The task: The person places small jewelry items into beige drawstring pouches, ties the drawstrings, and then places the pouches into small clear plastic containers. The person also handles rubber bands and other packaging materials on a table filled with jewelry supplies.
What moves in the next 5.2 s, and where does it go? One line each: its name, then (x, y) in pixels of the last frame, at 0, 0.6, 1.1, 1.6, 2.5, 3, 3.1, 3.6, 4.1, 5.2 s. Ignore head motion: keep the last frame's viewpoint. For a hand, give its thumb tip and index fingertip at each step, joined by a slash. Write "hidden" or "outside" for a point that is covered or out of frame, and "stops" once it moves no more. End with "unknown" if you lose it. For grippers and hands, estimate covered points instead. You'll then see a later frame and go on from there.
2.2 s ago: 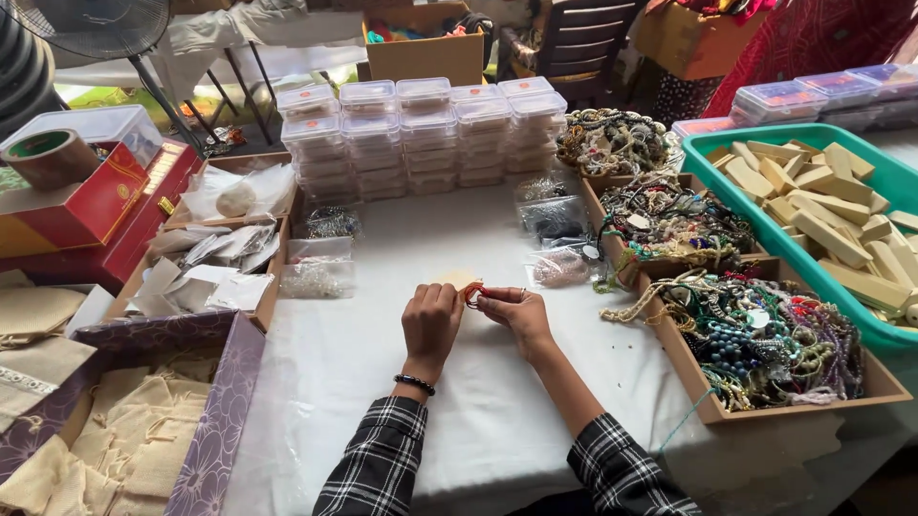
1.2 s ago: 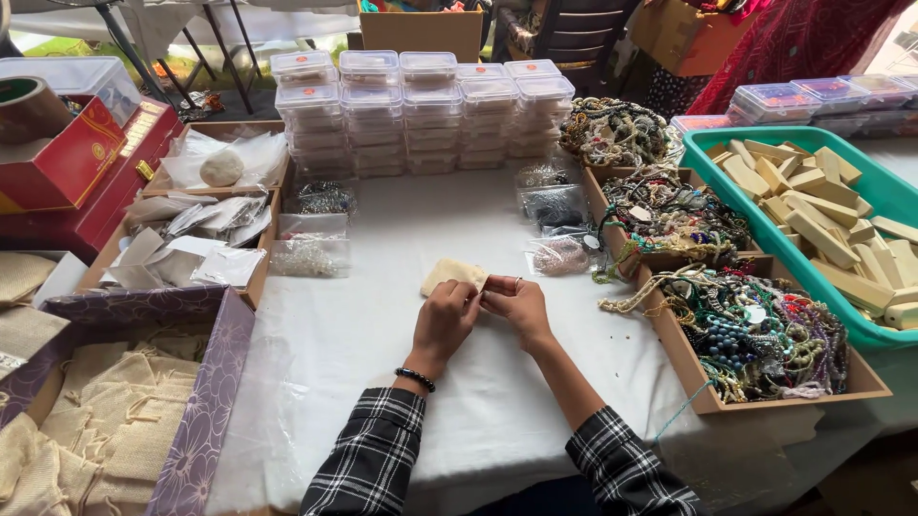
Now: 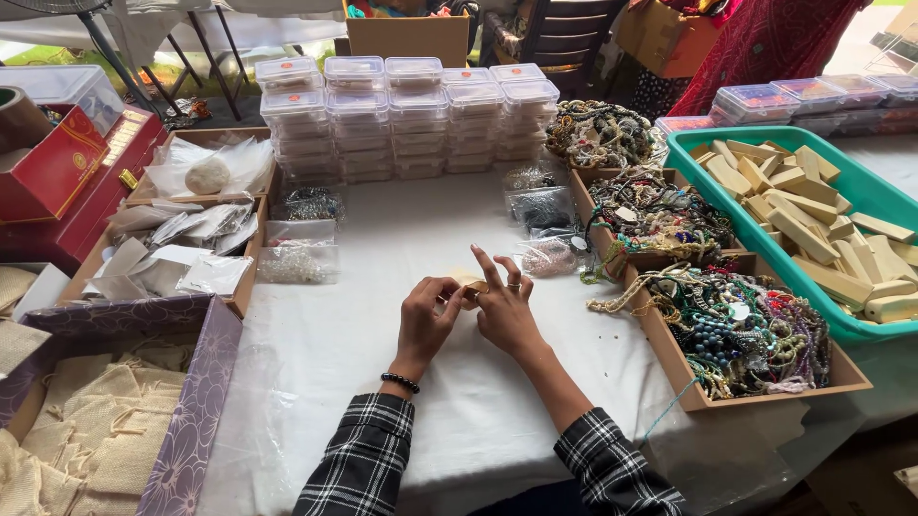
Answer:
beige drawstring pouch: (463, 288) (469, 279) (469, 300) (472, 295) (471, 299) (469, 298) (474, 293) (542, 257) (478, 305) (584, 309)
clear plastic container with orange sticker: hidden hidden hidden hidden hidden outside (148, 434) (501, 307) (464, 303) (467, 335)
left hand: (461, 290)/(456, 285) (460, 287)/(468, 281) (435, 274)/(469, 282) (459, 291)/(459, 278) unknown
right hand: (485, 309)/(464, 295) (479, 285)/(477, 274) (486, 298)/(473, 291) (476, 297)/(471, 280) (476, 301)/(478, 290) (473, 298)/(475, 287) (477, 294)/(480, 283) (551, 263)/(555, 259) (488, 306)/(484, 295) (585, 308)/(578, 291)

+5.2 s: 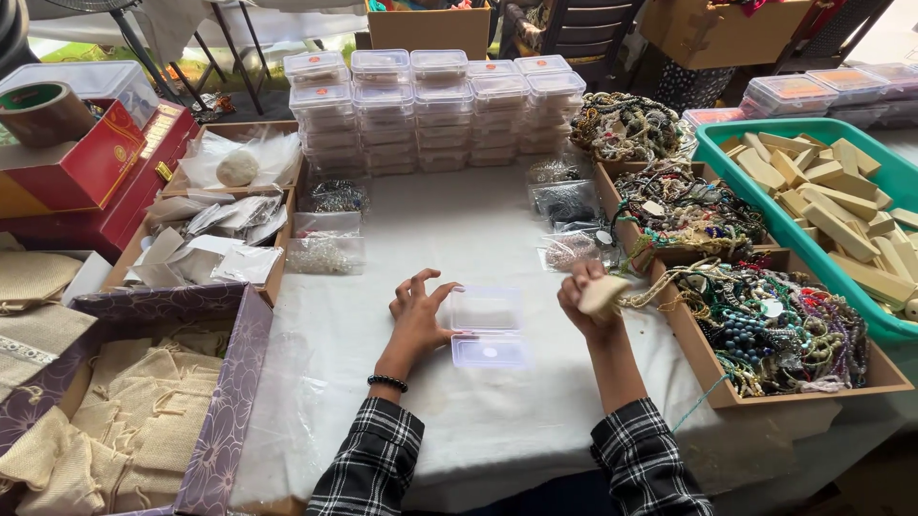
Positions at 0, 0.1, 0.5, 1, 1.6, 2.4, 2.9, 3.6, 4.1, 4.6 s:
beige drawstring pouch: (602, 295) (539, 277) (498, 289) (466, 310) (481, 292) stops
clear plastic container with orange sticker: (485, 321) (485, 319) (485, 317) (480, 326) (487, 316) (486, 325) (488, 319) (483, 300) stops
left hand: (474, 345)/(458, 295) (474, 344)/(458, 293) (472, 343)/(459, 285) (444, 303)/(447, 265) (479, 306)/(471, 296) (478, 311)/(476, 303) (472, 308)/(481, 302) (469, 319)/(444, 266) (462, 307)/(460, 276) (461, 307)/(462, 279)
right hand: (604, 295)/(597, 278) (548, 278)/(545, 265) (512, 284)/(505, 282) (485, 318)/(473, 315) (494, 292)/(495, 277) (490, 324)/(487, 315) (530, 310)/(499, 306) (505, 314)/(504, 255) (504, 309)/(497, 271) (504, 308)/(497, 275)

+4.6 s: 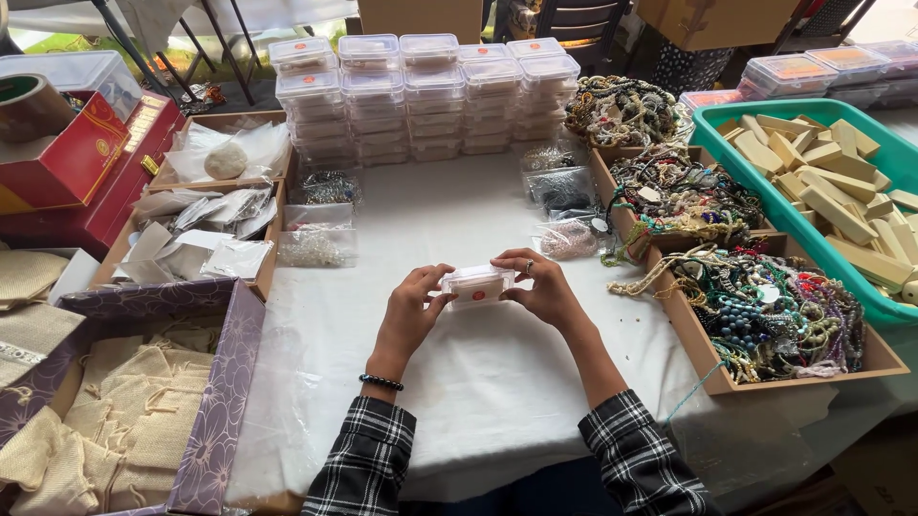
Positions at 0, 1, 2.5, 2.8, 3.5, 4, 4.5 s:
clear plastic container with orange sticker: (476, 285) (505, 68) (467, 43) (478, 41) stops
thin peach beaded necklace: hidden hidden hidden hidden (714, 233) (742, 129) (482, 181)
left hand: (454, 296)/(454, 268) (463, 259)/(461, 242) (457, 274)/(462, 256) (461, 269)/(465, 256) (473, 313)/(479, 302) (463, 313)/(469, 303) (460, 294)/(437, 260)
right hand: (498, 297)/(490, 263) (519, 75)/(517, 90) (480, 56)/(492, 40) (517, 84)/(515, 78) (721, 230)/(716, 221) (769, 17)/(769, 14) (527, 54)/(517, 44)

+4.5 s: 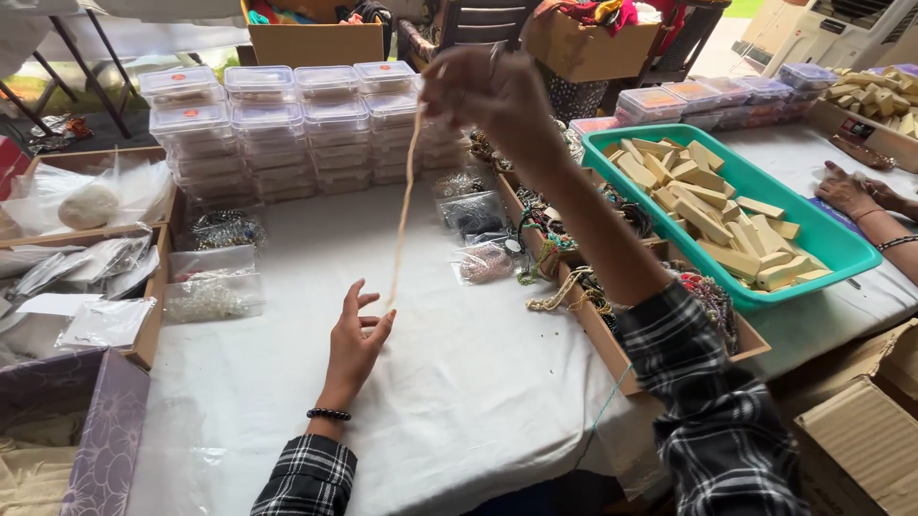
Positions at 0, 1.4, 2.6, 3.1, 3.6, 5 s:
thin peach beaded necklace: (406, 201) (382, 282) (395, 303) stops
left hand: (391, 312)/(364, 281) (255, 293)/(240, 270) (370, 302)/(368, 304) (381, 301)/(384, 294) (390, 305)/(393, 298) (392, 305)/(393, 298)
right hand: (438, 86)/(428, 77) (517, 237)/(503, 236) (419, 290)/(419, 288) (410, 301)/(404, 294) (411, 300)/(404, 294) (402, 302)/(400, 303)

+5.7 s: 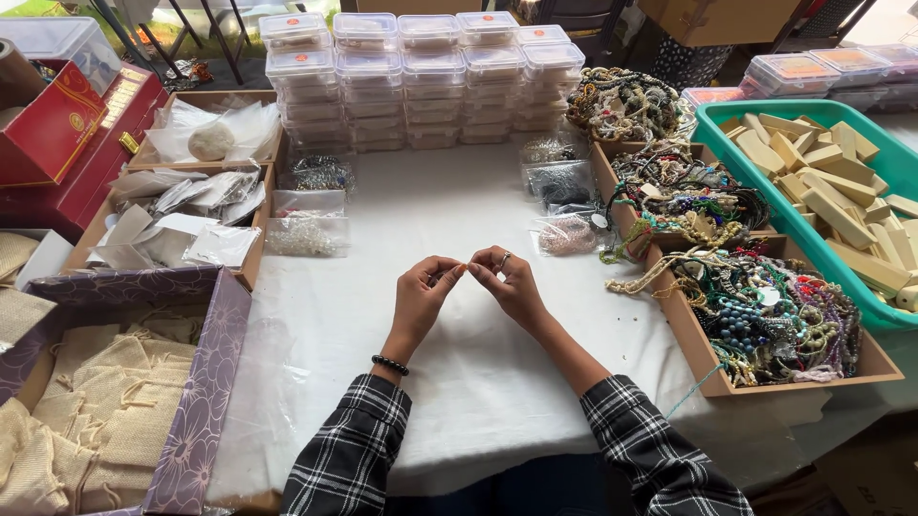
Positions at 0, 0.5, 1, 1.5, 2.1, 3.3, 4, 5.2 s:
thin peach beaded necklace: (466, 267) (469, 265) (465, 264) (461, 269) (460, 271) (466, 267) (463, 269) (468, 231)
left hand: (463, 269)/(462, 269) (466, 270)/(462, 264) (462, 265)/(458, 259) (452, 256)/(457, 281) (457, 259)/(460, 287) (465, 263)/(461, 283) (459, 261)/(456, 281) (377, 243)/(414, 237)
right hand: (470, 268)/(472, 267) (473, 264)/(469, 268) (473, 265)/(468, 264) (471, 267)/(475, 264) (469, 270)/(471, 267) (472, 264)/(469, 278) (467, 267)/(465, 274) (540, 220)/(527, 236)

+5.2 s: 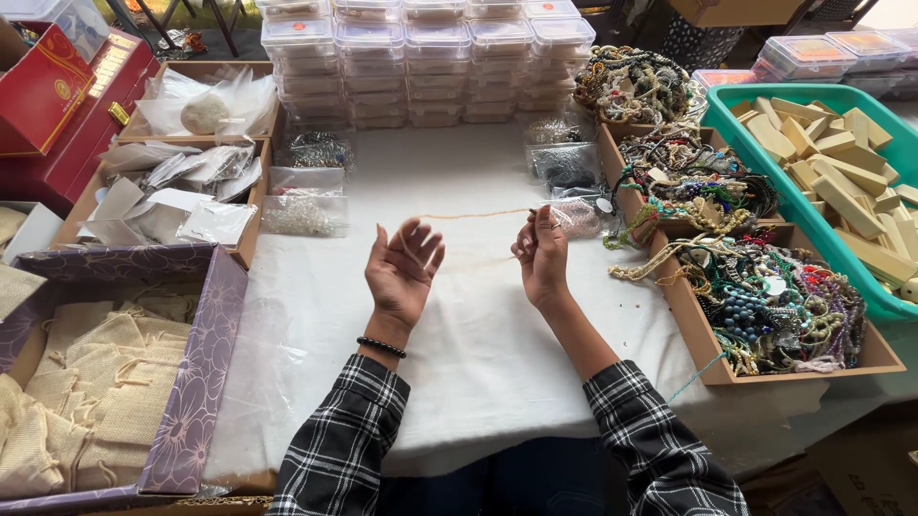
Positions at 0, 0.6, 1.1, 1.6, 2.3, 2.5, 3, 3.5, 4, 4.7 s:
thin peach beaded necklace: (470, 218) (485, 272) (455, 259) (484, 273) (445, 250) (453, 252) (463, 260) (462, 260) (460, 256) (468, 267)
left hand: (376, 229)/(415, 223) (442, 238)/(483, 283) (414, 230)/(462, 231) (488, 265)/(489, 275) (460, 261)/(444, 227) (468, 274)/(464, 254) (468, 271)/(470, 265) (463, 268)/(467, 267) (456, 260)/(449, 242) (382, 247)/(374, 233)
right hand: (544, 208)/(530, 224) (507, 226)/(502, 236) (469, 276)/(458, 261) (486, 245)/(488, 244) (474, 262)/(471, 254) (473, 269)/(465, 258) (471, 262)/(457, 241) (470, 262)/(460, 237) (466, 265)/(460, 252) (477, 265)/(475, 255)

